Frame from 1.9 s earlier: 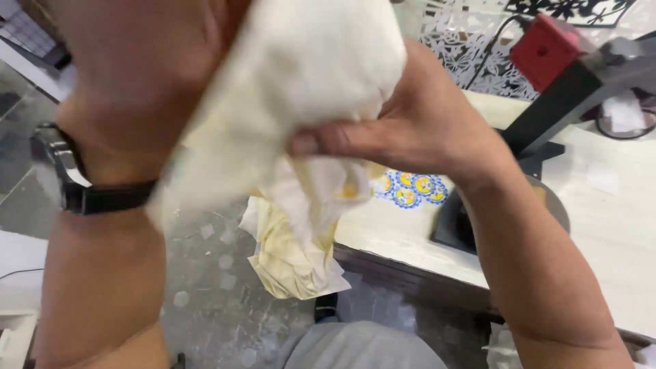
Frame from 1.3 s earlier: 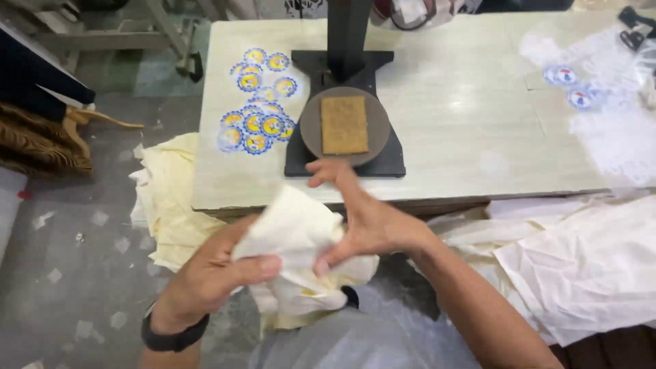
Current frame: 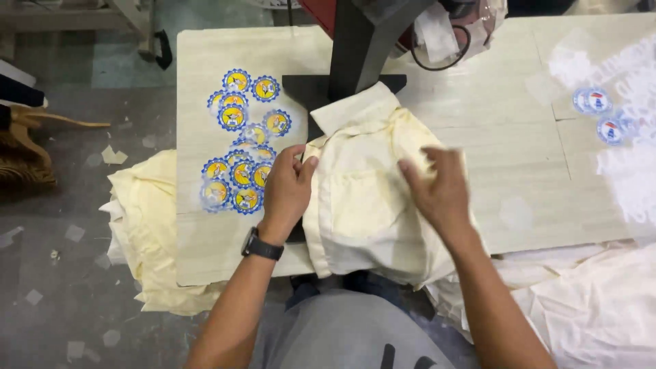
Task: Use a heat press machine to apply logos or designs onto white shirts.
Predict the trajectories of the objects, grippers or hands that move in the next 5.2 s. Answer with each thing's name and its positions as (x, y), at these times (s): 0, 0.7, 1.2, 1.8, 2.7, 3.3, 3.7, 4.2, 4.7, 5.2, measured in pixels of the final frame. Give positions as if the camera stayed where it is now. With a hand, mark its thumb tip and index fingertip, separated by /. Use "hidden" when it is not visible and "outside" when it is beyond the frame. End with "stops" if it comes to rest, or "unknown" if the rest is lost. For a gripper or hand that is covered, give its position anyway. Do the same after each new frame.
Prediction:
bunch of blue and yellow logo transfers: (244, 144) (244, 144) (244, 144) (244, 144) (244, 144) (239, 137) (228, 160) (234, 163) (226, 163) (212, 195)
left hand: (312, 156)/(302, 147) (341, 190)/(341, 181) (267, 176)/(242, 163) (256, 177)/(239, 171) (254, 181)/(234, 169) (267, 192)/(228, 156) (245, 209)/(210, 153) (231, 101)/(220, 81) (220, 132)/(216, 134) (218, 222)/(211, 159)
right hand: (400, 161)/(421, 148) (357, 202)/(351, 194) (357, 184)/(353, 178) (350, 181)/(349, 181) (356, 179)/(352, 177) (221, 131)/(230, 104) (243, 153)/(248, 106) (244, 205)/(245, 139) (239, 199)/(257, 130) (227, 218)/(237, 151)

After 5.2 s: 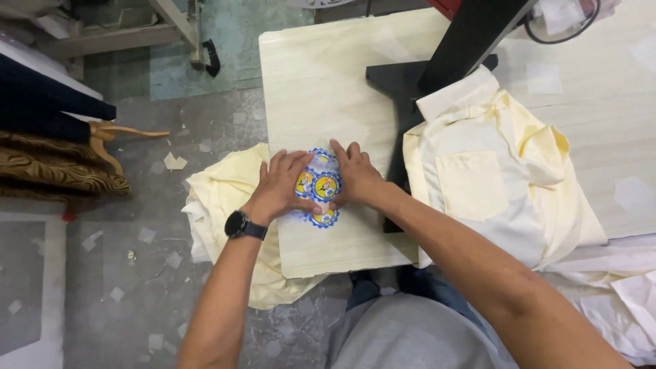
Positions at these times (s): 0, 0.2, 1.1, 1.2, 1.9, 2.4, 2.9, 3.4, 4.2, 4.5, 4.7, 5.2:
cream collared shirt: (497, 174) (497, 174) (497, 174) (497, 174) (497, 174) (497, 174) (497, 174) (486, 178) (518, 174) (528, 170) (531, 165) (532, 164)
bunch of blue and yellow logo transfers: (320, 187) (311, 189) (280, 217) (277, 218) (555, 123) (644, 148) (650, 141) outside stops
left hand: (323, 213)/(309, 153) (314, 203)/(262, 163) (279, 217)/(257, 205) (277, 218)/(254, 206) (584, 121)/(548, 90) outside/(631, 121) outside (422, 161)/(405, 168) (460, 157)/(459, 174) (473, 150)/(466, 166) (475, 150)/(465, 144) outside/(651, 127)
right hand: (330, 209)/(334, 143) (329, 212)/(326, 150) (298, 219)/(294, 178) (296, 219)/(298, 178) (608, 136)/(593, 108) outside outside (508, 155)/(495, 165) (531, 151)/(526, 167) (554, 146)/(545, 162) (608, 135)/(585, 145) outside

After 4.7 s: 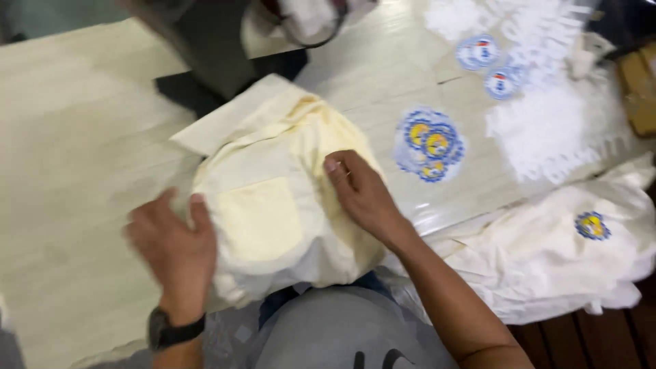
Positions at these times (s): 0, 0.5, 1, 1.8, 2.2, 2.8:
single blue and yellow logo transfer: hidden (435, 140) (448, 141) (235, 230) (252, 225) (255, 225)
left hand: (197, 196)/(181, 192) (440, 148)/(425, 121) (444, 142)/(444, 131) (227, 230)/(213, 205) (235, 234)/(228, 215) (238, 237)/(238, 227)
right hand: (331, 161)/(333, 164) (437, 136)/(451, 118) (464, 140)/(467, 122) (257, 222)/(257, 198) (273, 226)/(274, 214) (275, 227)/(271, 221)

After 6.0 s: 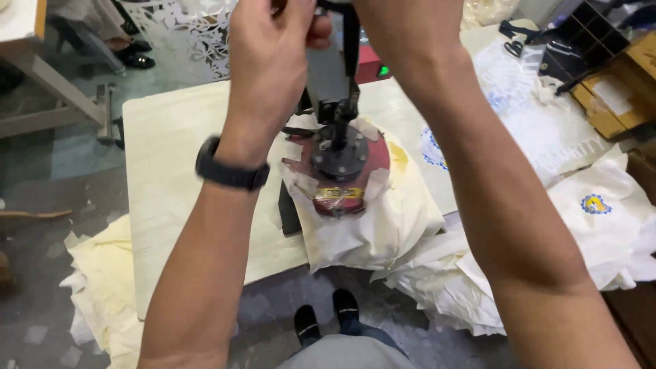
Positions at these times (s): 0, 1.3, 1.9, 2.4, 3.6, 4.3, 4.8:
cream collared shirt: (108, 287) (108, 287) (108, 287) (108, 287) (59, 292) outside outside
heat press head with handle: (338, 159) (337, 172) (328, 175) stops
left hand: outside/(312, 2) (340, 180)/(332, 197) (339, 177)/(326, 198) (278, 231)/(274, 223) (81, 290)/(81, 306) outside outside

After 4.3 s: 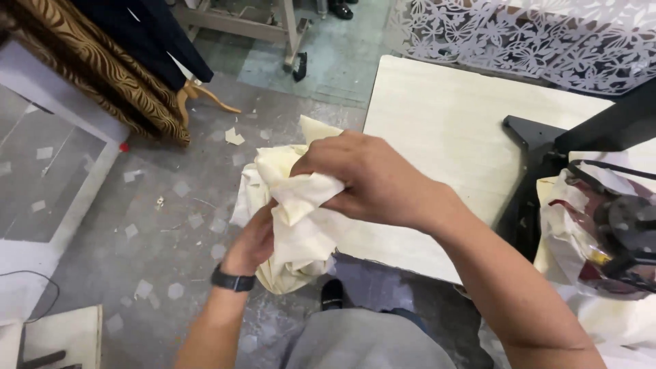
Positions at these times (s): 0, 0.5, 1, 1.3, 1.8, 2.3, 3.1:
cream collared shirt: (297, 210) (341, 264) (491, 313) (473, 280) (497, 276) (428, 195) (398, 193)
left hand: (238, 183)/(286, 204) (230, 269)/(199, 219) (441, 202)/(417, 137) (425, 182)/(414, 147) (435, 213)/(414, 178) unknown
right hand: (302, 194)/(298, 179) (482, 346)/(439, 268) (614, 333)/(569, 298) (548, 222)/(533, 210) (568, 265)/(556, 264) (505, 133)/(525, 115) (427, 209)/(428, 193)

